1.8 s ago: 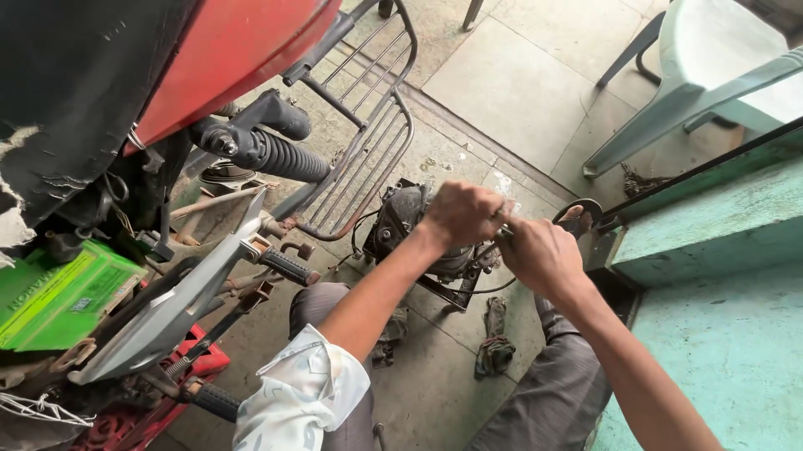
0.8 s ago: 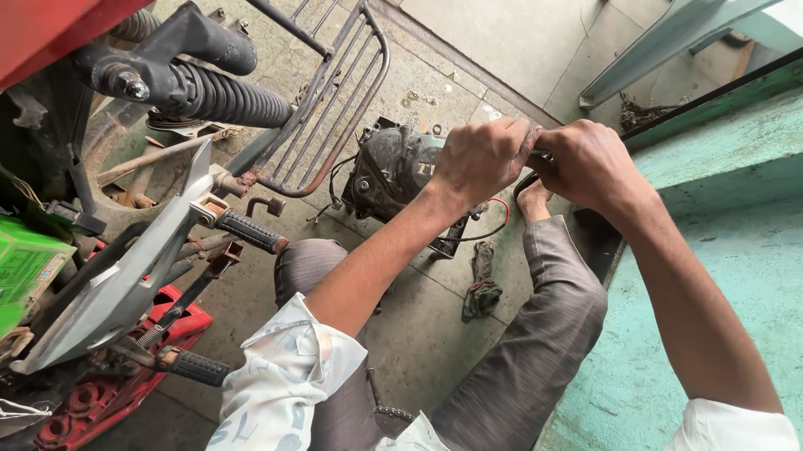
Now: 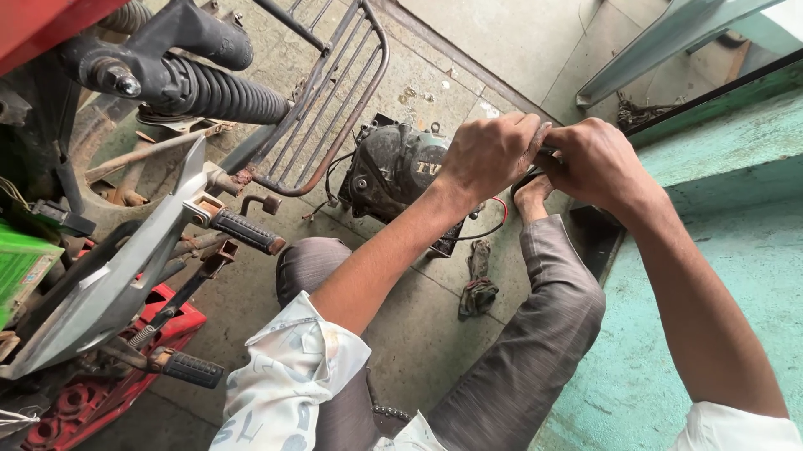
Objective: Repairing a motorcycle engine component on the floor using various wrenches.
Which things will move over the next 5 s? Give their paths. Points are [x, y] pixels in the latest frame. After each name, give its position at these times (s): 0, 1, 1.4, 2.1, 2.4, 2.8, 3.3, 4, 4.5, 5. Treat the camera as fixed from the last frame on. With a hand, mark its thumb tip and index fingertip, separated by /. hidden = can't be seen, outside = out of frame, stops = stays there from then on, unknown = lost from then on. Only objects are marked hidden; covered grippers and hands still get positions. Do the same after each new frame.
metal T-handle socket wrench: [543, 155] [524, 154] [532, 158] [530, 161] [529, 161] [528, 161] [520, 167] [532, 165] [520, 160] [530, 168]
left hand: [549, 128]/[523, 140] [526, 119]/[505, 147] [525, 132]/[497, 161] [527, 131]/[501, 145] [527, 127]/[502, 143] [527, 128]/[502, 141] [524, 139]/[501, 148] [495, 163]/[503, 156] [506, 142]/[499, 141] [531, 133]/[504, 148]
right hand: [539, 162]/[546, 152] [528, 162]/[533, 141] [527, 154]/[553, 159] [530, 153]/[549, 166] [527, 158]/[547, 167] [529, 157]/[546, 168] [517, 170]/[542, 160] [538, 175]/[551, 169] [524, 162]/[543, 157] [535, 169]/[561, 179]

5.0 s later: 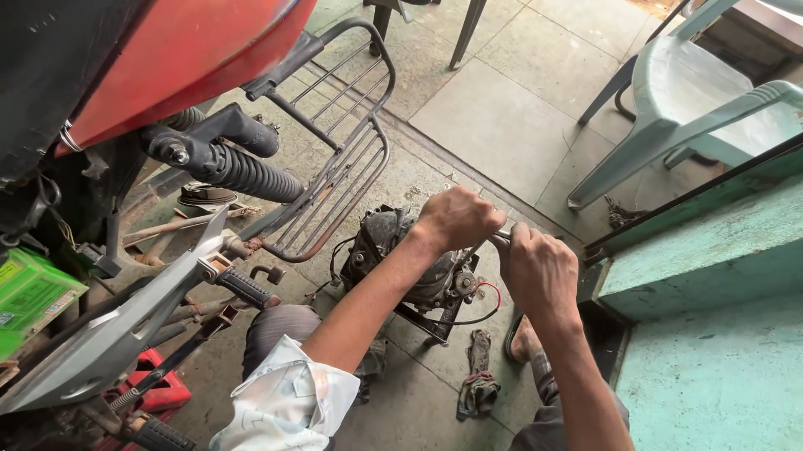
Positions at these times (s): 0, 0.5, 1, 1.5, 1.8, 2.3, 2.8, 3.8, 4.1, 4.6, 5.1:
metal T-handle socket wrench: [497, 238] [498, 238] [498, 236] [495, 219] [489, 213] [497, 200] [488, 207] stops
left hand: [497, 211]/[476, 223] [498, 210]/[476, 224] [495, 202]/[476, 221] [486, 196]/[477, 210] [493, 179]/[487, 189] [501, 207]/[484, 196] [499, 199]/[484, 189] [498, 196]/[485, 185] [499, 195]/[485, 186] [480, 193]/[466, 199] [486, 198]/[470, 205]
right hand: [499, 238]/[522, 247] [499, 240]/[522, 254] [496, 232]/[519, 248] [489, 225]/[516, 228] [491, 222]/[501, 215] [498, 204]/[505, 201] [490, 195]/[499, 195] [488, 193]/[499, 194] [489, 193]/[496, 191] [490, 201]/[495, 206] [482, 217]/[497, 221]

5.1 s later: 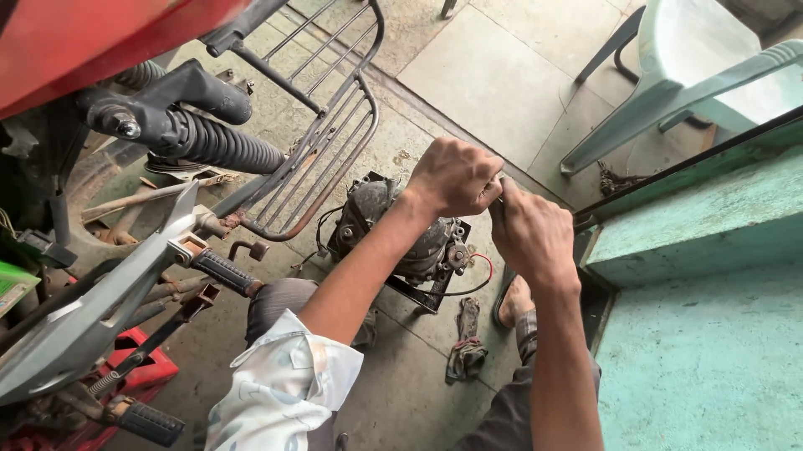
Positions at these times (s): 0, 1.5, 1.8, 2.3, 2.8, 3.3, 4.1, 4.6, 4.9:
metal T-handle socket wrench: [498, 184] [485, 192] [484, 196] [480, 189] [486, 201] [483, 217] [497, 190] [496, 179] [488, 170]
left hand: [496, 175]/[477, 182] [450, 109]/[463, 142] [462, 107]/[470, 138] [467, 102]/[471, 132] [486, 146]/[449, 123] [479, 153]/[479, 135] [505, 143]/[503, 154] [463, 184]/[489, 142] [465, 173]/[476, 167]
right hand: [493, 197]/[508, 201] [471, 210]/[464, 196] [465, 211]/[460, 190] [466, 198]/[462, 186] [465, 201]/[459, 183] [475, 209]/[462, 194] [472, 193]/[477, 208] [509, 167]/[511, 174] [504, 168]/[511, 180]

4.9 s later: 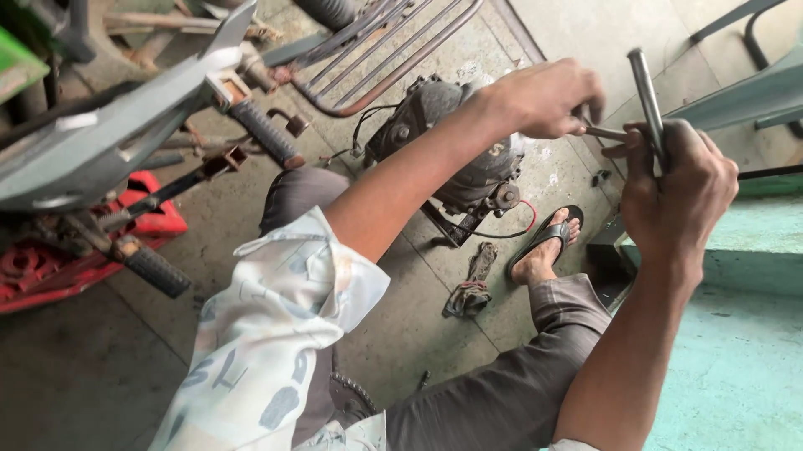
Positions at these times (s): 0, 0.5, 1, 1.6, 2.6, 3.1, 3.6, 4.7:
metal T-handle socket wrench: [615, 134] [610, 93] [595, 80] [557, 64] [544, 63] [480, 52] [468, 56] [469, 71]
left hand: [578, 127]/[592, 124] [562, 109]/[570, 108] [545, 95]/[553, 101] [522, 79]/[523, 78] [477, 37]/[468, 48] outside outside outside
right hand: [648, 139]/[648, 157] [630, 81]/[641, 93] [619, 82]/[626, 76] [579, 54]/[587, 41] [572, 52]/[579, 51] [509, 59]/[513, 52] [481, 62]/[483, 61] [458, 77]/[464, 95]

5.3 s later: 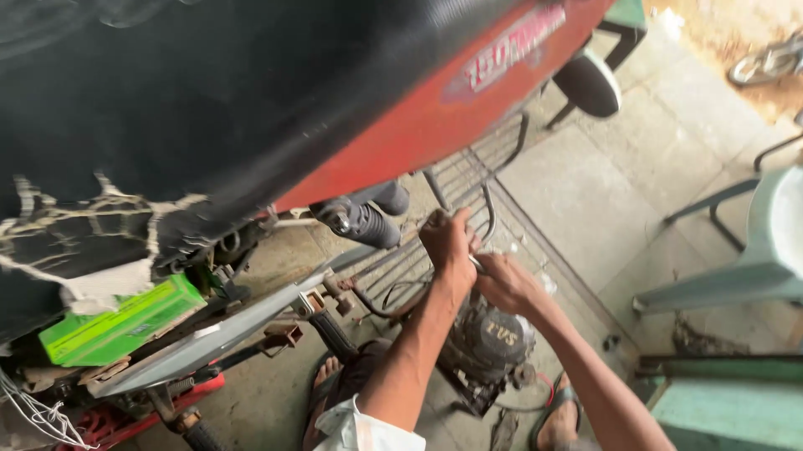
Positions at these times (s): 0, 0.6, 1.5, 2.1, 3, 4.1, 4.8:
metal T-handle socket wrench: [474, 262] [474, 260] [473, 254] [469, 258] [466, 261] [465, 258] [511, 294]
left hand: [468, 207]/[445, 226] [475, 207]/[447, 218] [476, 217]/[476, 223] [480, 218]/[481, 239] [475, 215]/[474, 239] [466, 214]/[469, 235] outside
right hand: [479, 277]/[476, 274] [474, 275]/[474, 280] [471, 270]/[467, 262] [470, 274]/[471, 274] [476, 281]/[468, 281] [466, 268]/[462, 245] [546, 289]/[540, 279]

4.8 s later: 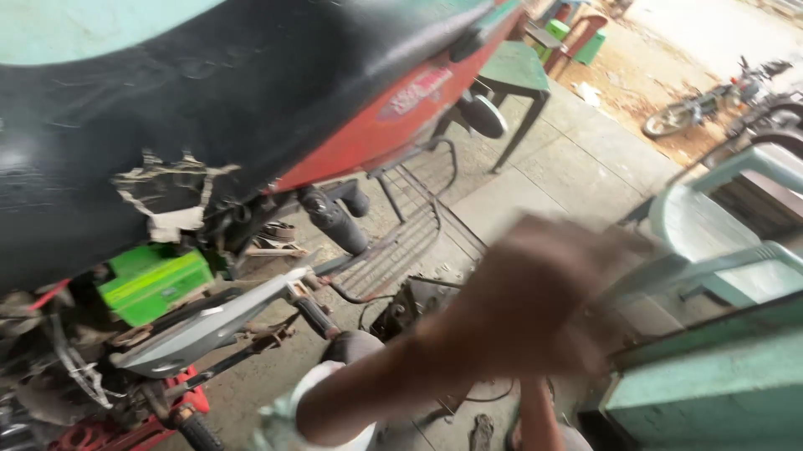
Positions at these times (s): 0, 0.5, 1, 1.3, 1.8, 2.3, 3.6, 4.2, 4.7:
metal T-handle socket wrench: [471, 303] [506, 322] [515, 337] [492, 332] [494, 332] [438, 305] [416, 287] [397, 285] [411, 296]
right hand: [496, 292]/[492, 285] [525, 336]/[521, 331] [537, 342]/[535, 341] [514, 349]/[519, 340] [519, 355]/[526, 350] [488, 320]/[469, 298] [420, 283]/[405, 281] [409, 293]/[406, 271] [416, 299]/[419, 285]

